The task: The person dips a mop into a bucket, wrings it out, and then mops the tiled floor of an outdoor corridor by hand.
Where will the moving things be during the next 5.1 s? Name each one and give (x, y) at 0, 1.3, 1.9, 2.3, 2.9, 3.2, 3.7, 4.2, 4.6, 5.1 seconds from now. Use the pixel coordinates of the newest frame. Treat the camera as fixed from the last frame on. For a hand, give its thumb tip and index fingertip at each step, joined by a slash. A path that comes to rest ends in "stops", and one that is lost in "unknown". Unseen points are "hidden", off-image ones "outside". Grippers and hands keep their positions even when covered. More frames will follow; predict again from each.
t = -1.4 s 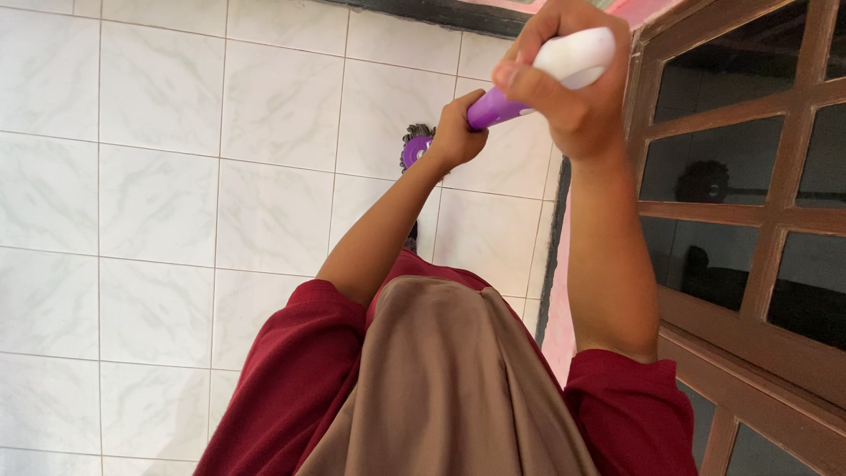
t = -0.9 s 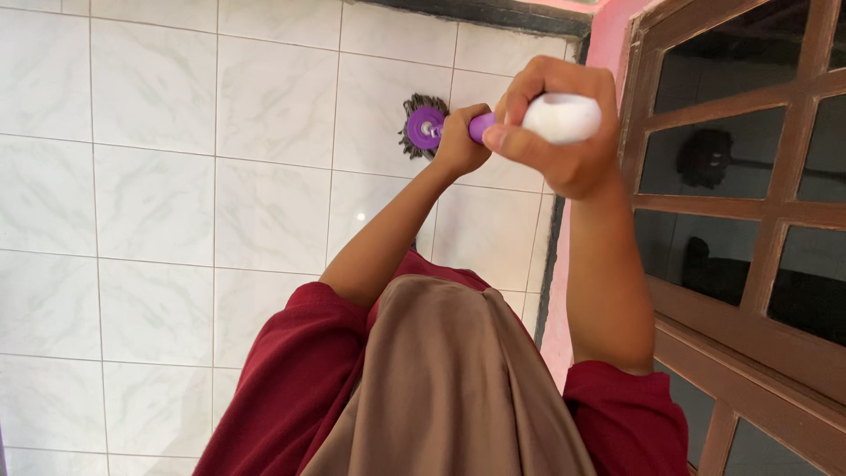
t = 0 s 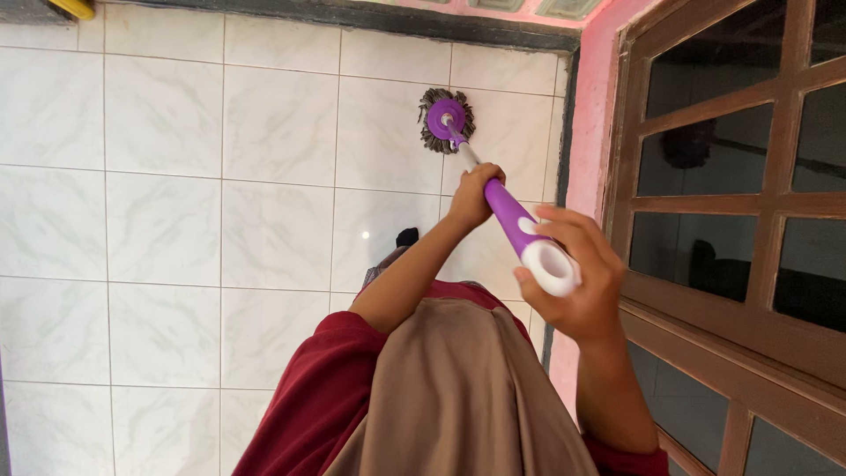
purple spin mop: (473, 163) (465, 182) (505, 304) (497, 225) (565, 215) (593, 213) (613, 197) (589, 208) (544, 197) (478, 312)
left hand: (500, 192)/(499, 185) (478, 225)/(483, 215) (519, 333)/(520, 328) (486, 268)/(497, 260) (564, 279)/(576, 269) (584, 273)/(593, 269) (602, 257)/(612, 249) (587, 263)/(598, 256) (548, 244)/(557, 237) (505, 340)/(510, 328)
right hand: (518, 265)/(538, 230) (499, 324)/(493, 300) (528, 452)/(544, 438) (483, 360)/(500, 333) (604, 358)/(618, 325) (634, 329)/(651, 324) (662, 333)/(685, 307) (645, 334)/(664, 313) (599, 324)/(606, 294) (568, 449)/(562, 404)

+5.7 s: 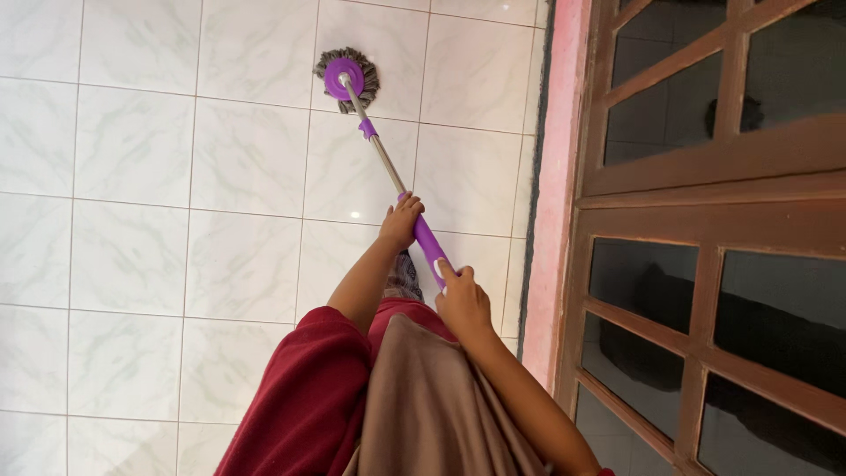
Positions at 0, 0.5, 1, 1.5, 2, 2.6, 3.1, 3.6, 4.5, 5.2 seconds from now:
purple spin mop: (394, 176) (495, 317) (511, 299) (495, 188) (525, 148) (579, 119) (560, 51) (498, 88) (358, 59) (393, 150)
left hand: (415, 226)/(422, 213) (514, 369)/(528, 364) (511, 349)/(523, 346) (488, 243)/(501, 231) (521, 219)/(535, 210) (584, 193)/(589, 188) (569, 122)/(581, 112) (532, 147)/(537, 135) (388, 133)/(394, 123) (422, 220)/(438, 199)
right hand: (446, 294)/(443, 260) outside/(572, 446) (536, 440)/(551, 416) (494, 309)/(506, 279) (554, 274)/(562, 239) (625, 209)/(636, 195) (634, 140)/(627, 105) (619, 144)/(603, 111) (392, 164)/(396, 131) (437, 265)/(442, 232)

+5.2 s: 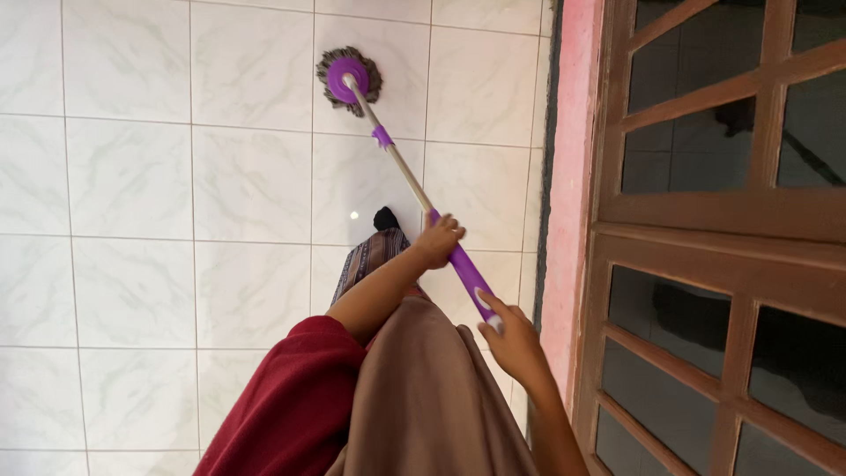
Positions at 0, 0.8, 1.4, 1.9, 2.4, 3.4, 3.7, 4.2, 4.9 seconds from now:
purple spin mop: (420, 194) (473, 242) (420, 96) (408, 147) (400, 247) (237, 95) (264, 173) (275, 280) (241, 109)
left hand: (448, 256)/(464, 234) (490, 310)/(501, 309) (422, 175)/(433, 173) (423, 217)/(436, 210) (448, 302)/(457, 290) (277, 175)/(289, 156) (314, 243)/(324, 224) (323, 342)/(335, 345) (265, 194)/(280, 182)
right hand: (478, 325)/(480, 289) (515, 378)/(532, 360) (425, 227)/(444, 190) (425, 283)/(445, 242) (472, 372)/(495, 330) (254, 218)/(271, 185) (280, 299)/(305, 266) (275, 424)/(313, 403) (214, 246)/(230, 207)

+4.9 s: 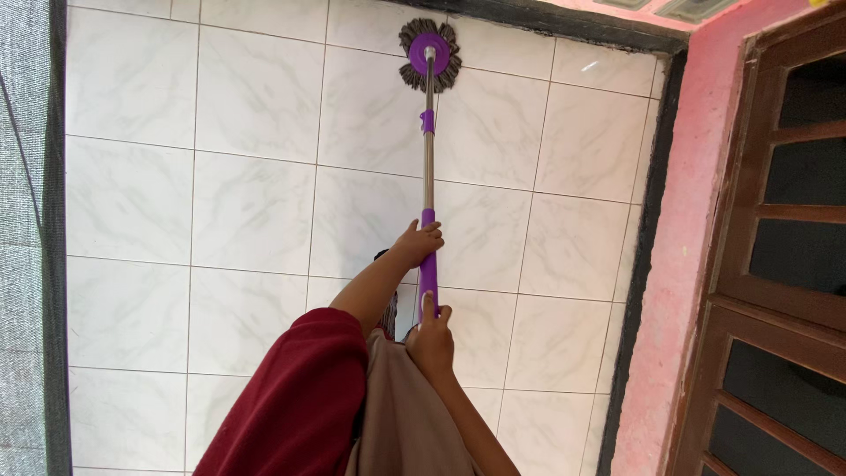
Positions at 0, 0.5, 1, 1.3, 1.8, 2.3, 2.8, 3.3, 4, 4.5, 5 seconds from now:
purple spin mop: (428, 189) (426, 191) (380, 330) (345, 286) (266, 150) (227, 145) (245, 338) (234, 291) (221, 123) (220, 265) (181, 357)
left hand: (425, 260)/(440, 250) (435, 255)/(448, 244) (425, 383)/(432, 367) (398, 338)/(404, 321) (328, 218)/(333, 202) (277, 216)/(288, 193) (298, 388)/(317, 382) (280, 349)/(292, 345) (257, 202)/(270, 196) (282, 321)/(297, 310) (247, 415)/(267, 401)
right hand: (421, 328)/(434, 291) (435, 336)/(444, 296) outside/(445, 448) (409, 441)/(409, 388) (311, 280)/(310, 235) (253, 279)/(258, 236) outside/(272, 461) (186, 451)/(233, 413) (185, 273)/(202, 226) (238, 437)/(249, 382) outside/(237, 467)

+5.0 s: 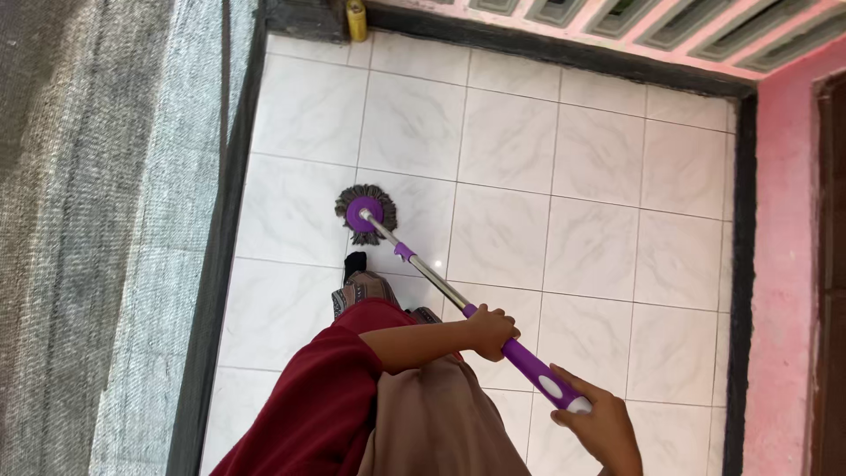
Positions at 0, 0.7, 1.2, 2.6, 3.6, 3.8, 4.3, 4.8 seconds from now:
purple spin mop: (452, 294) (309, 126) (314, 172) (305, 155) (341, 421) (353, 410) (402, 299) (451, 271)
left hand: (497, 354)/(507, 344) (349, 188)/(355, 175) (351, 247)/(360, 219) (318, 233)/(333, 220) outside outside (380, 369)/(389, 365) (432, 340)/(447, 340)
right hand: (552, 419)/(552, 367) (342, 215)/(345, 188) (343, 273)/(349, 244) (279, 270)/(303, 234) outside outside (356, 421)/(376, 406) (435, 395)/(456, 381)

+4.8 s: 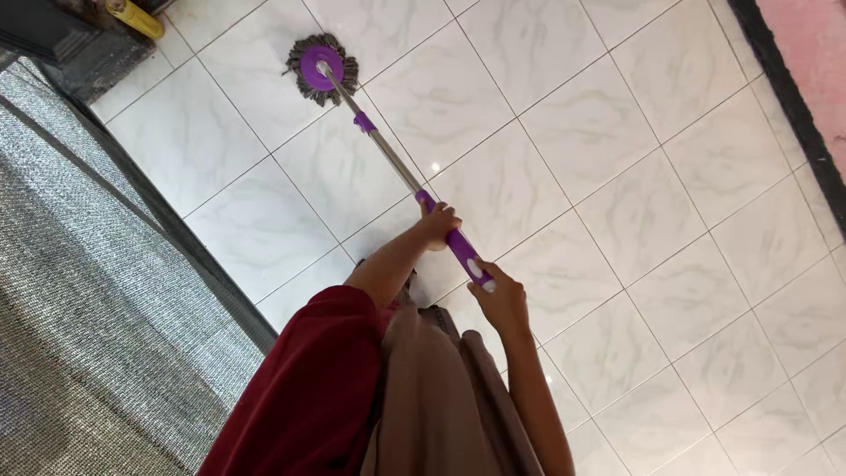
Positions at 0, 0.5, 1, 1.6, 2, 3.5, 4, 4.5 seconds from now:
purple spin mop: (407, 176) (536, 281) (566, 280) (497, 106) (609, 129) (722, 51) outside outside
left hand: (447, 242)/(458, 231) (567, 369)/(578, 361) (596, 351)/(605, 351) (516, 178)/(521, 162) (631, 212)/(653, 200) (762, 139)/(757, 124) (624, 47)/(636, 24) outside
right hand: (468, 289)/(478, 264) (618, 435)/(634, 406) (657, 422)/(667, 394) (547, 209)/(552, 186) (723, 229)/(733, 205) outside (728, 15)/(723, 5) outside

